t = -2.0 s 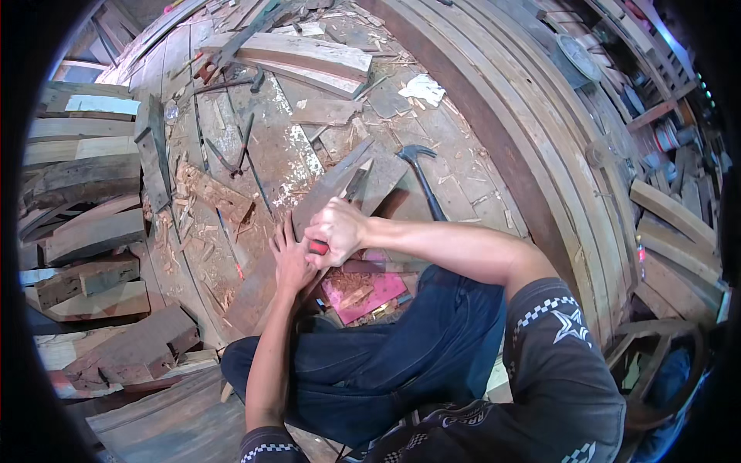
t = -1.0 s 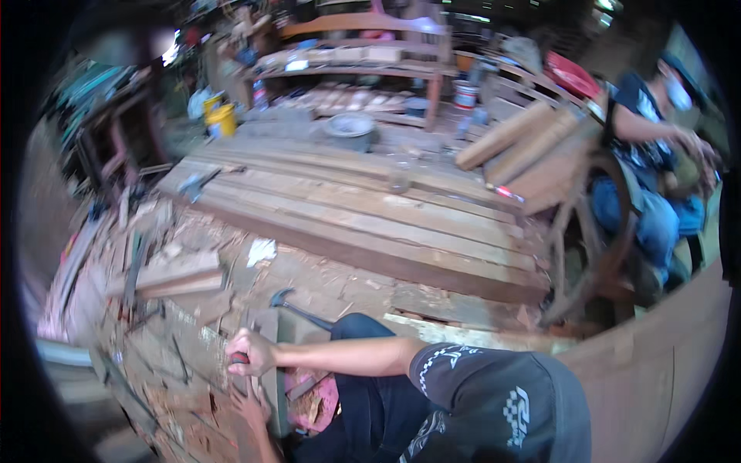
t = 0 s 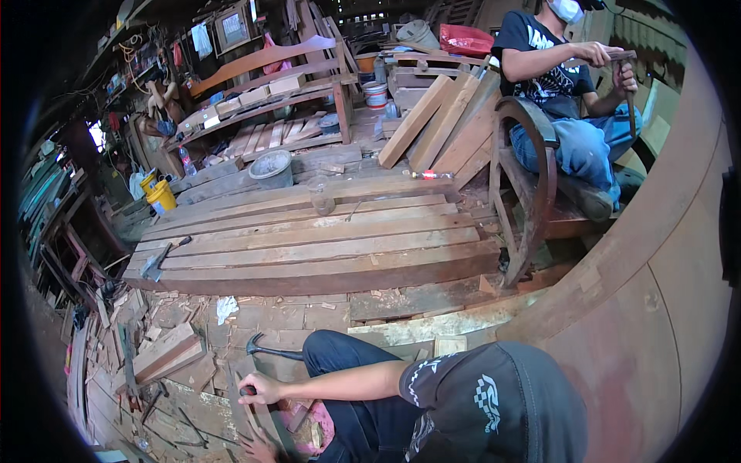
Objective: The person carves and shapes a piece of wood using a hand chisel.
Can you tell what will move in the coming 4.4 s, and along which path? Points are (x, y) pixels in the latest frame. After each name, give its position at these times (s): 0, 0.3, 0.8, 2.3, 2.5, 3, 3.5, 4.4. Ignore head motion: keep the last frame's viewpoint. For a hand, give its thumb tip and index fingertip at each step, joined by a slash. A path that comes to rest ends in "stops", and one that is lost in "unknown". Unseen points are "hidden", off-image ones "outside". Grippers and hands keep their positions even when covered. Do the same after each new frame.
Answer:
chisel with red and black handle: (245, 390) (244, 394) (247, 398) (250, 414) (251, 413) (244, 408) (250, 412) (254, 413)
long pointed wooden stick: (258, 431) (257, 430) (260, 433) outside stops
left hand: (265, 433)/(248, 434) (265, 432)/(247, 428) (267, 432)/(249, 429) (274, 439)/(269, 438) (272, 438)/(269, 442) (271, 425)/(247, 420) stops
right hand: (240, 404)/(246, 393) (239, 412)/(239, 399) (242, 413)/(248, 406) (276, 445)/(270, 436) (275, 446)/(271, 435) (262, 439)/(259, 426) (275, 445)/(270, 434) (277, 446)/(273, 435)

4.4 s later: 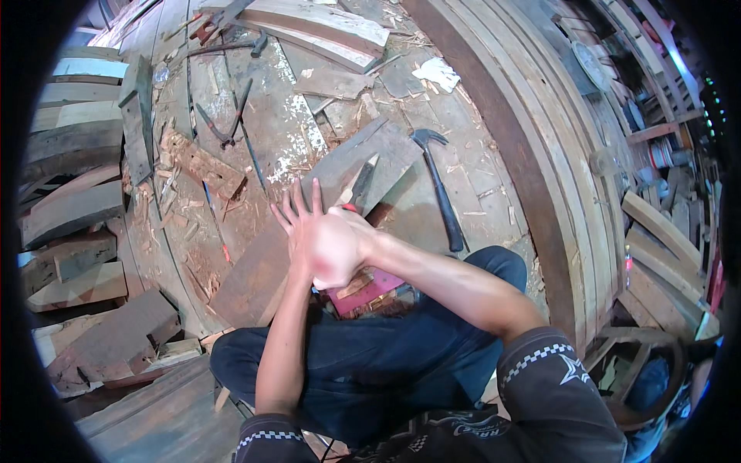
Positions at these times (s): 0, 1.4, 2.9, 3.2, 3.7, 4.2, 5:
chisel with red and black handle: (350, 208) (344, 211) (353, 201) (352, 200) (353, 199) (353, 194) (352, 200)
right hand: (323, 272)/(334, 253) (318, 280)/(329, 260) (323, 266)/(335, 246) (324, 262)/(337, 245) (323, 263)/(336, 240) (325, 246)/(337, 223) (325, 265)/(335, 239)

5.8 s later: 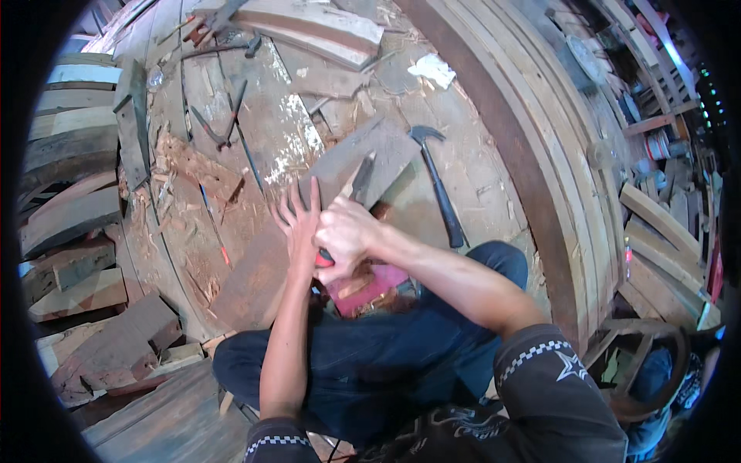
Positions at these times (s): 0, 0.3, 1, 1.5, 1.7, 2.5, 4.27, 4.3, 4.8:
left hand: (325, 218)/(312, 183) (323, 214)/(310, 181) (320, 218)/(312, 182) (339, 212)/(311, 181) (339, 211)/(310, 181) (341, 209)/(314, 180) (325, 216)/(316, 180) (325, 216)/(316, 180) (336, 220)/(317, 180)
right hand: (326, 274)/(337, 249) (324, 280)/(332, 253) (325, 273)/(337, 252) (325, 287)/(331, 261) (321, 286)/(330, 260) (332, 279)/(340, 254) (327, 264)/(337, 241) (326, 263)/(336, 240) (322, 256)/(335, 230)

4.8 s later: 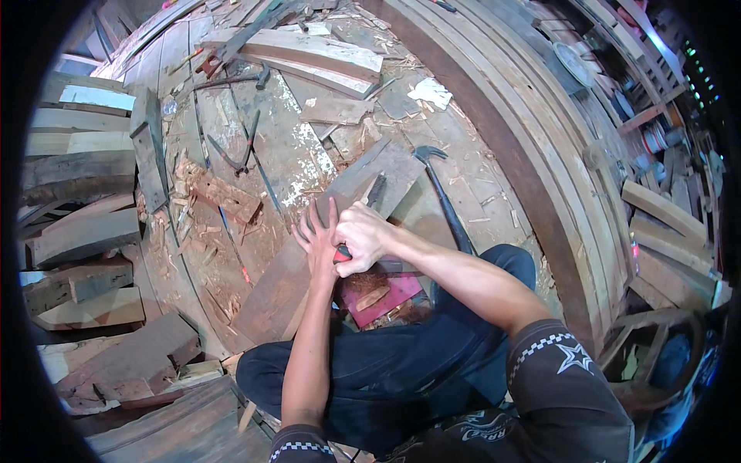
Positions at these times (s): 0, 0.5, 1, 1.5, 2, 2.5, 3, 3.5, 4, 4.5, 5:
left hand: (352, 236)/(332, 199) (345, 233)/(332, 200) (337, 235)/(330, 201) (347, 230)/(329, 199) (343, 232)/(327, 200) (340, 233)/(330, 198) (349, 238)/(331, 202) stops
right hand: (342, 267)/(353, 243) (343, 277)/(349, 255) (344, 270)/(354, 256) (340, 286)/(349, 263) (342, 284)/(352, 262) (342, 274)/(352, 255) (344, 268)/(353, 247) (342, 269)/(353, 245) (341, 259)/(352, 237) (337, 267)/(349, 243) (339, 271)/(349, 247)

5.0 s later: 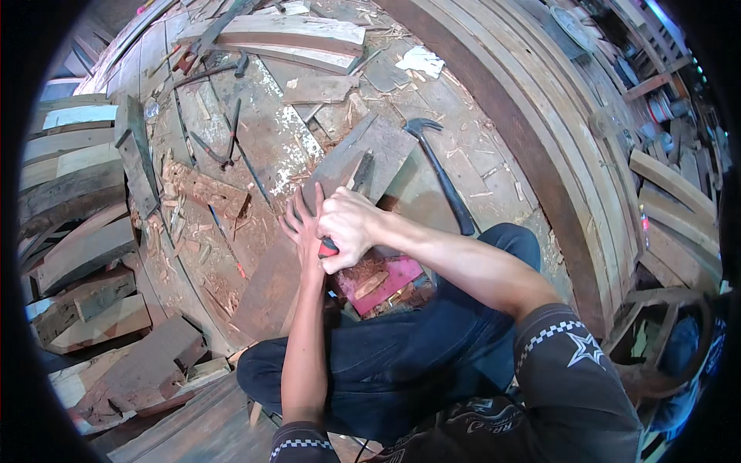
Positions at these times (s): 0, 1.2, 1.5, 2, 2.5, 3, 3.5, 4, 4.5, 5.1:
chisel with red and black handle: (353, 193) (352, 196) (352, 204) (351, 214) (350, 211) (351, 208) (351, 208) (354, 197) (361, 186) (356, 189)
right hand: (329, 263)/(340, 235) (334, 266)/(344, 245) (333, 275)/(342, 252) (333, 286)/(341, 259) (330, 284)/(340, 255) (333, 276)/(342, 252) (335, 270)/(345, 250) (335, 263)/(344, 240) (333, 250)/(344, 228) (333, 249)/(344, 228)

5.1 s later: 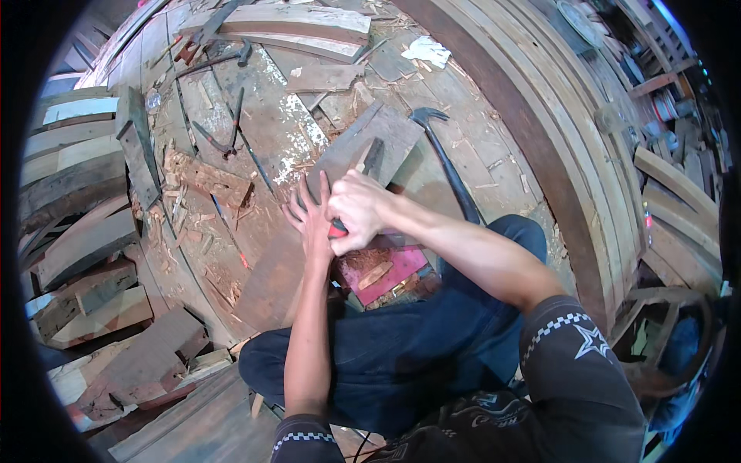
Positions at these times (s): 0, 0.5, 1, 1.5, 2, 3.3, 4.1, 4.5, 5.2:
chisel with red and black handle: (362, 178) (360, 187) (362, 187) (420, 113) (464, 98) (423, 93) (392, 125) (429, 123) (427, 131)
long pointed wooden stick: (310, 269) (312, 271) (312, 270) (313, 265) (308, 260) (338, 388) (338, 388) (338, 388) (302, 283)
left hand: (345, 213)/(323, 175) (341, 210)/(323, 173) (347, 212)/(325, 175) (346, 201)/(321, 176) (343, 199)/(331, 176) (646, 428)/(646, 413) unknown
right hand: (338, 240)/(349, 218) (340, 253)/(350, 227) (338, 247)/(349, 223) (418, 98)/(407, 120) (471, 64)/(451, 102) (408, 70)/(410, 105) (370, 102)/(386, 124) (414, 76)/(408, 109) (422, 88)/(413, 117)

